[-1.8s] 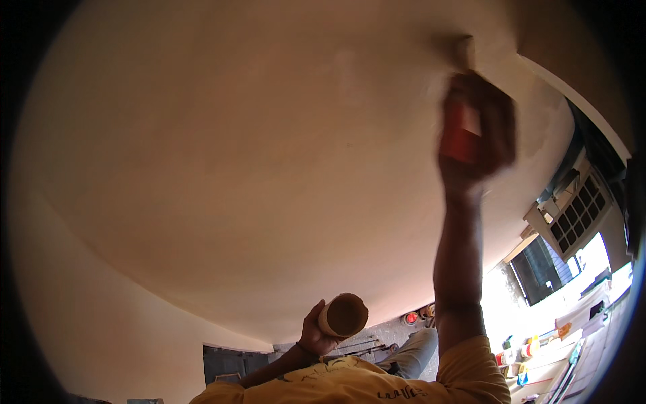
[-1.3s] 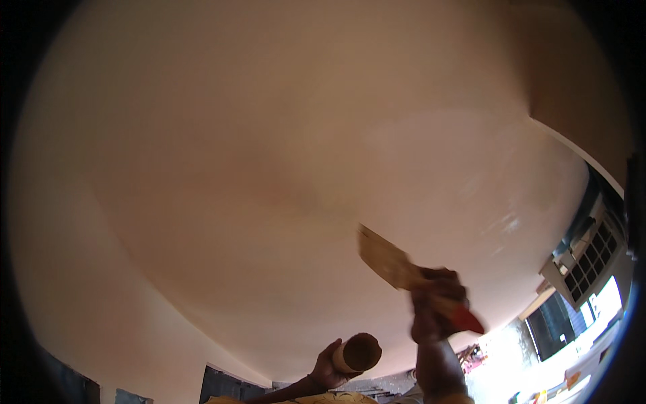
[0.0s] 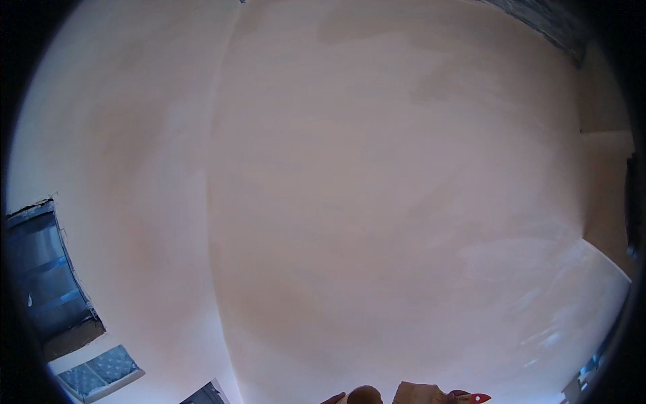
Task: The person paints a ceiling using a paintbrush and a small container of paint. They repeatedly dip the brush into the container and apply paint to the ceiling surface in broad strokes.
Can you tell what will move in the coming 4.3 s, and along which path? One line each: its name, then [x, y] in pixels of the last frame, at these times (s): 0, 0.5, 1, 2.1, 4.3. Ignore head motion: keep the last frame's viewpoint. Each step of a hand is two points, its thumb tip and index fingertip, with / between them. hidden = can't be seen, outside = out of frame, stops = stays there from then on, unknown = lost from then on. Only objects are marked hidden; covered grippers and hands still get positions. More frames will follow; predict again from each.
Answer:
paintbrush with red-tipped handle: [442, 397] outside outside outside hidden
small plastic paint cup: [363, 396] outside outside outside outside
left hand: [347, 392]/[365, 394] [352, 397]/[368, 400] outside outside outside
right hand: [451, 397]/[452, 397] [464, 403]/outside outside outside unknown

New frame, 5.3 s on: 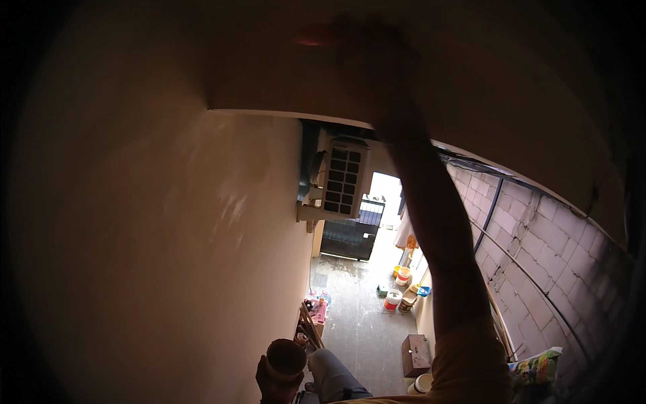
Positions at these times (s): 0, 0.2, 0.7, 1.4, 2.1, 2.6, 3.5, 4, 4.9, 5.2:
paintbrush with red-tipped handle: [358, 40] [327, 29] [520, 101] [520, 148] [261, 108] [409, 41] [351, 25] [584, 140] [593, 173] [542, 156]
small plastic paint cup: [285, 361] [285, 363] [282, 360] [284, 369] [270, 375] [255, 379] [260, 378] [277, 367] [297, 366] [294, 363]
left hand: [269, 360]/[280, 349] [273, 366]/[280, 354] [261, 362]/[277, 349] [260, 367]/[279, 358] [257, 379]/[264, 365] [235, 382]/[247, 369] [260, 384]/[258, 369] [261, 370]/[273, 359] [293, 370]/[295, 356] [304, 376]/[296, 357]
right hand: [337, 43]/[341, 24] [292, 33]/[304, 28] [511, 95]/[523, 93] [527, 155]/[521, 148] [250, 106]/[248, 93] [380, 30]/[405, 27] [333, 29]/[352, 27] [587, 147]/[592, 150] [595, 176]/[595, 170] [532, 149]/[541, 142]

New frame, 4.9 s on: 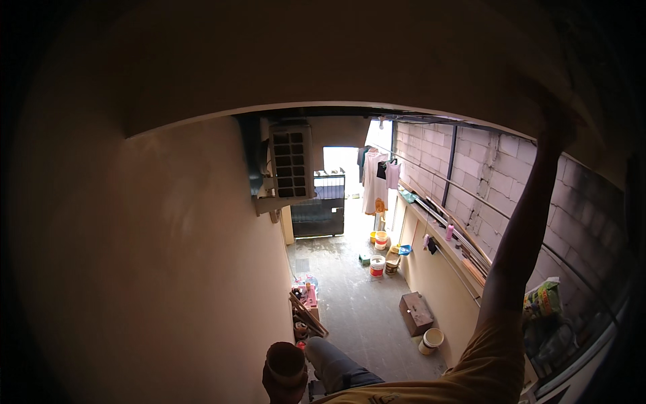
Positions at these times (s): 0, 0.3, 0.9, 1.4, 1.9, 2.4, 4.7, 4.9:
paintbrush with red-tipped handle: [547, 101] [481, 91] [512, 113] [486, 119] [520, 136] [346, 149] [391, 126] [348, 131]
left hand: [283, 370]/[282, 354] [296, 373]/[282, 355] [296, 373]/[286, 356] [292, 372]/[284, 356] [291, 371]/[287, 355] [266, 368]/[279, 356] unknown
right hand: [549, 103]/[548, 98] [468, 86]/[477, 76] [502, 120]/[508, 115] [481, 116]/[484, 106] [521, 139]/[518, 134] [341, 161]/[341, 146] [391, 131]/[368, 126] [346, 136]/[321, 139]

